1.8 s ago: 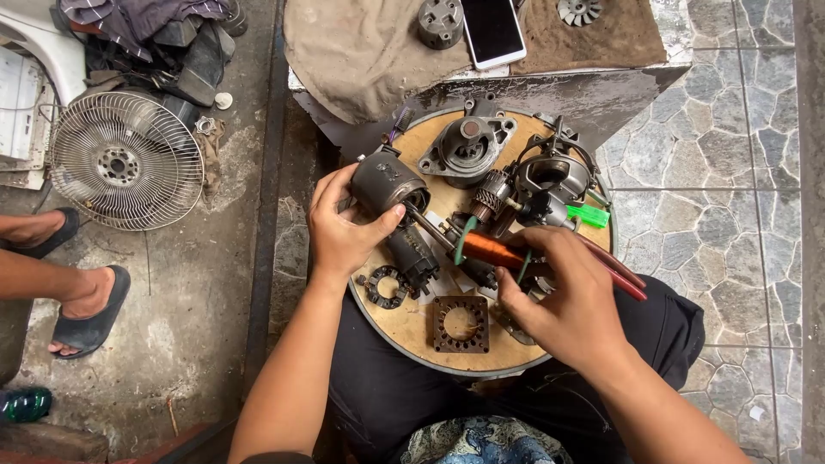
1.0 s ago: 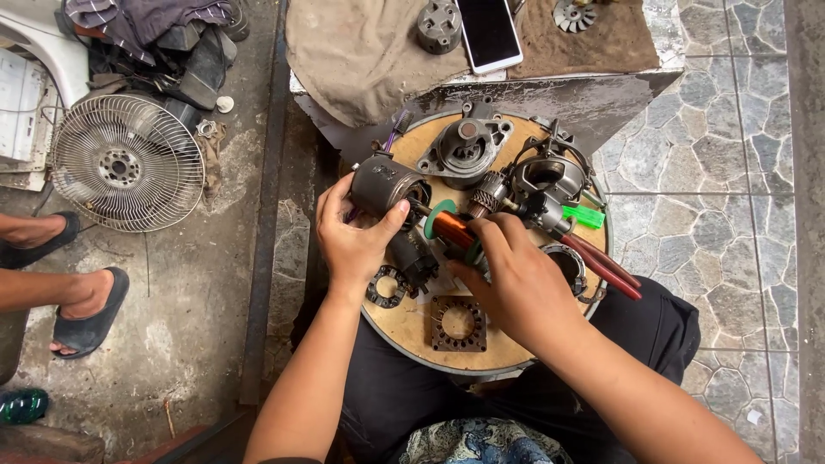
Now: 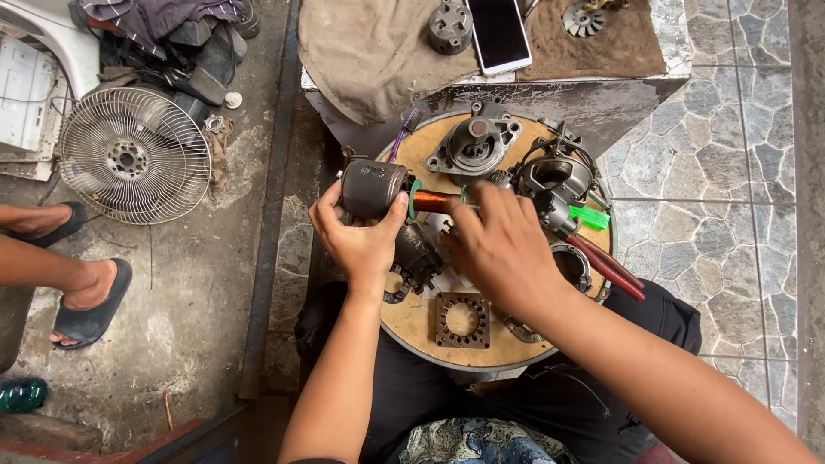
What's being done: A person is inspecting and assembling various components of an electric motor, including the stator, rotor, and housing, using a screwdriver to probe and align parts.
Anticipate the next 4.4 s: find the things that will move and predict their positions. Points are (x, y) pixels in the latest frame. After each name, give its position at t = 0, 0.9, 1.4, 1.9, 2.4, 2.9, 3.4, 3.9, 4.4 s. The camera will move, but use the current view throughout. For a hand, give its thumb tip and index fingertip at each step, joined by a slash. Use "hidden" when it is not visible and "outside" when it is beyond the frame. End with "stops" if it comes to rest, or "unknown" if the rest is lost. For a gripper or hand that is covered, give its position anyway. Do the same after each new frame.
large grey cylindrical motor housing: (374, 189) (372, 187) (373, 192) (380, 209) (380, 216) stops
dark cylindrical solenoid with two long studs: (416, 254) (408, 249) (437, 283) (483, 262) (507, 229) (510, 213) (511, 203) (367, 145) (374, 164)
left hand: (401, 196)/(338, 184) (399, 195)/(337, 186) (403, 199)/(339, 189) (411, 219)/(344, 209) (413, 228)/(345, 220) (415, 237)/(340, 227) (368, 222)/(326, 224) (304, 146)/(318, 141) (364, 162)/(352, 149)
right hand: (458, 237)/(458, 206) (430, 270)/(427, 239) (444, 318)/(452, 261) (501, 274)/(478, 252) (520, 242)/(504, 210) (517, 233)/(511, 198) (513, 228)/(506, 174) (366, 183)/(376, 128) (395, 176)/(398, 148)

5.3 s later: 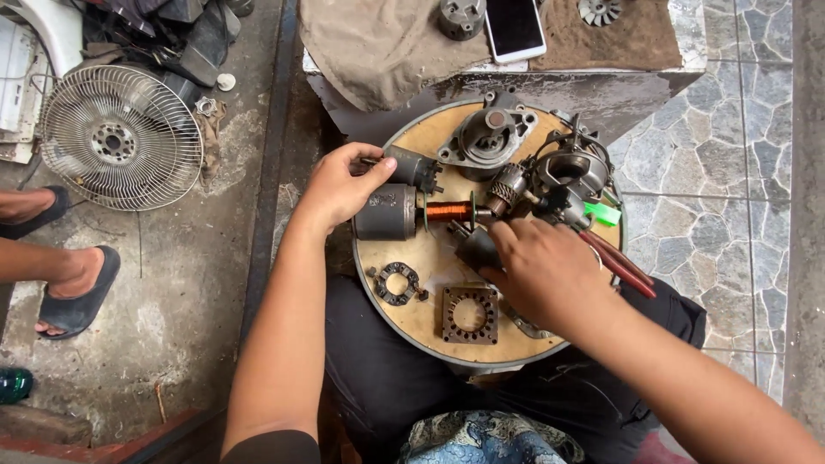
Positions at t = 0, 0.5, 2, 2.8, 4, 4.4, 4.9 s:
square slotted stator core: (469, 314) (469, 314) (481, 320) (479, 329) (453, 325) (478, 320) (437, 274)
grey cylindrical solenoid with short terminals: (481, 249) (479, 250) (515, 270) stops
left hand: (392, 163)/(379, 152) (405, 204)/(354, 153) (490, 355)/(479, 292) (492, 356)/(478, 294) (370, 296)/(467, 303) (397, 268)/(496, 273) (362, 255)/(450, 233)
right hand: (493, 280)/(506, 248) (481, 281)/(496, 243) (492, 241)/(495, 240) (499, 223)/(492, 217) (560, 346)/(556, 315) (518, 367)/(511, 231) (508, 340)/(501, 317)

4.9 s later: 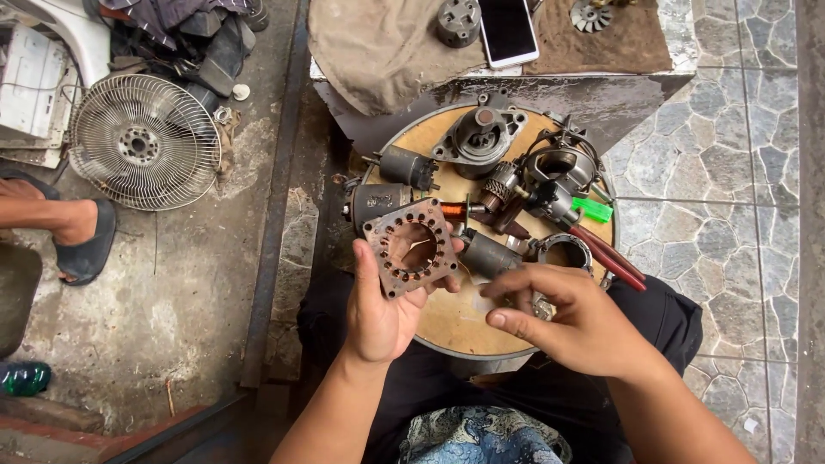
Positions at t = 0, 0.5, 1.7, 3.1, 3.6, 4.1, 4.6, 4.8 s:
square slotted stator core: (411, 247) (420, 255) (459, 260) (460, 263) (461, 256) (476, 254) (477, 257) (464, 246)
left hand: (352, 241)/(435, 222) (376, 249)/(444, 235) (470, 294)/(465, 249) (466, 298)/(435, 230) (469, 287)/(434, 219) (478, 290)/(454, 219) (479, 293)/(454, 228) (469, 283)/(432, 218)
right hand: (487, 321)/(481, 299) (475, 317)/(482, 254) (480, 270)/(493, 260) (490, 299)/(489, 288) (492, 282)/(490, 271) (496, 258)/(493, 255) (503, 268)/(501, 261) (493, 275)/(494, 271)

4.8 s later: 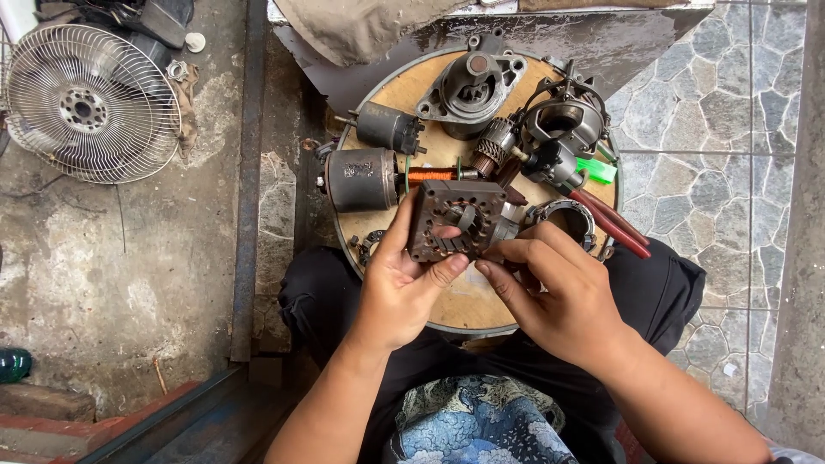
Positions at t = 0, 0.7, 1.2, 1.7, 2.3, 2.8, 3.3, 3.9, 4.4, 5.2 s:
left hand: (462, 262)/(418, 191) (454, 255)/(416, 187) (450, 256)/(406, 188) (452, 256)/(405, 178) (454, 262)/(420, 208) (447, 263)/(417, 206) (449, 266)/(423, 206) (459, 271)/(434, 211) (458, 261)/(435, 202) (455, 258)/(438, 204)
right hand: (489, 257)/(491, 253) (480, 270)/(485, 269) (482, 266)/(486, 262) (477, 270)/(480, 266) (479, 248)/(473, 247) (471, 250)/(471, 246) (479, 245)/(476, 243) (472, 242)/(472, 245) (474, 230)/(472, 228) (483, 229)/(479, 230)

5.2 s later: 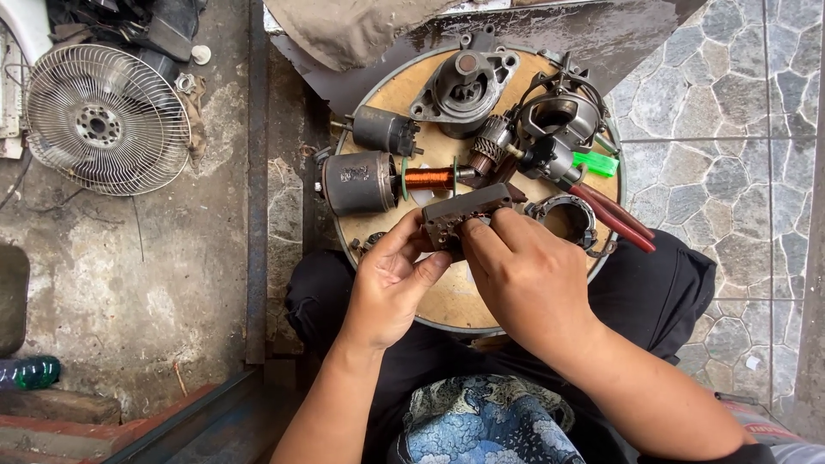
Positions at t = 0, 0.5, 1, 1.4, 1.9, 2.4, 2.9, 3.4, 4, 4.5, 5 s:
square slotted stator core: (465, 217) (457, 214) (448, 209) (434, 201) (426, 203) (432, 209) (444, 211) (446, 211) (435, 207) (379, 189) (325, 184)
left hand: (451, 258)/(433, 205) (446, 253)/(432, 200) (433, 245)/(413, 197) (419, 237)/(396, 192) (414, 245)/(393, 204) (422, 252)/(407, 211) (431, 256)/(422, 213) (439, 253)/(420, 206) (422, 246)/(410, 203) (372, 235)/(351, 195) (325, 231)/(298, 194)
right hand: (478, 228)/(473, 230) (469, 233)/(470, 232) (468, 261)/(468, 256) (469, 274)/(472, 269) (481, 252)/(481, 228) (453, 239)/(440, 224) (458, 220)/(468, 248) (457, 225)/(459, 227) (453, 264)/(463, 254) (473, 287)/(477, 282) (460, 334)/(451, 324)

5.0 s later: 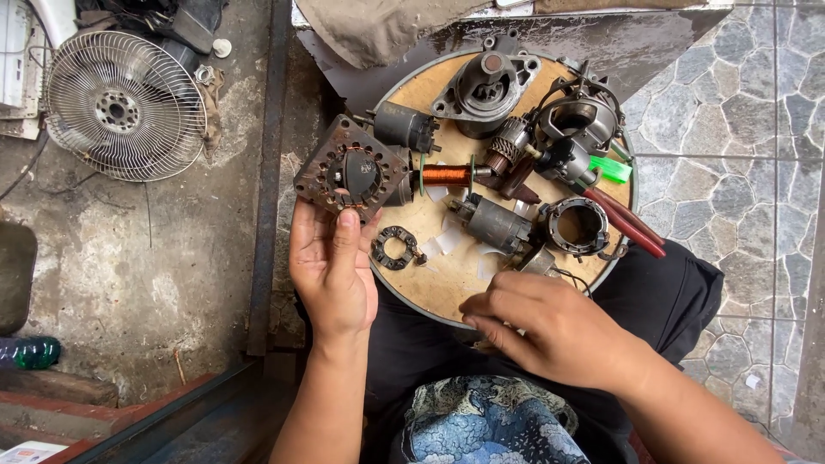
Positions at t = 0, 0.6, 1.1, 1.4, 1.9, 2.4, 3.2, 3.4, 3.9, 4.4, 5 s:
square slotted stator core: (351, 171) (353, 170) (417, 183) (449, 200) (446, 200) (368, 175) (371, 176) (395, 193) (447, 216) (450, 213) (445, 206)
left hand: (348, 217)/(323, 181) (350, 215)/(332, 186) (404, 231)/(389, 187) (436, 242)/(421, 201) (439, 244)/(424, 204) (362, 227)/(344, 187) (369, 228)/(353, 189) (396, 240)/(373, 207) (445, 261)/(404, 228) (447, 260)/(410, 222) (447, 255)/(409, 212)
right hand: (475, 323)/(466, 313) (467, 340)/(462, 329) (533, 261)/(533, 250) (452, 269)/(476, 251) (458, 266)/(457, 255) (449, 298)/(442, 288) (456, 329)/(445, 312) (482, 331)/(487, 301) (469, 274)/(477, 264) (472, 279)/(470, 267) (469, 275)/(467, 257)

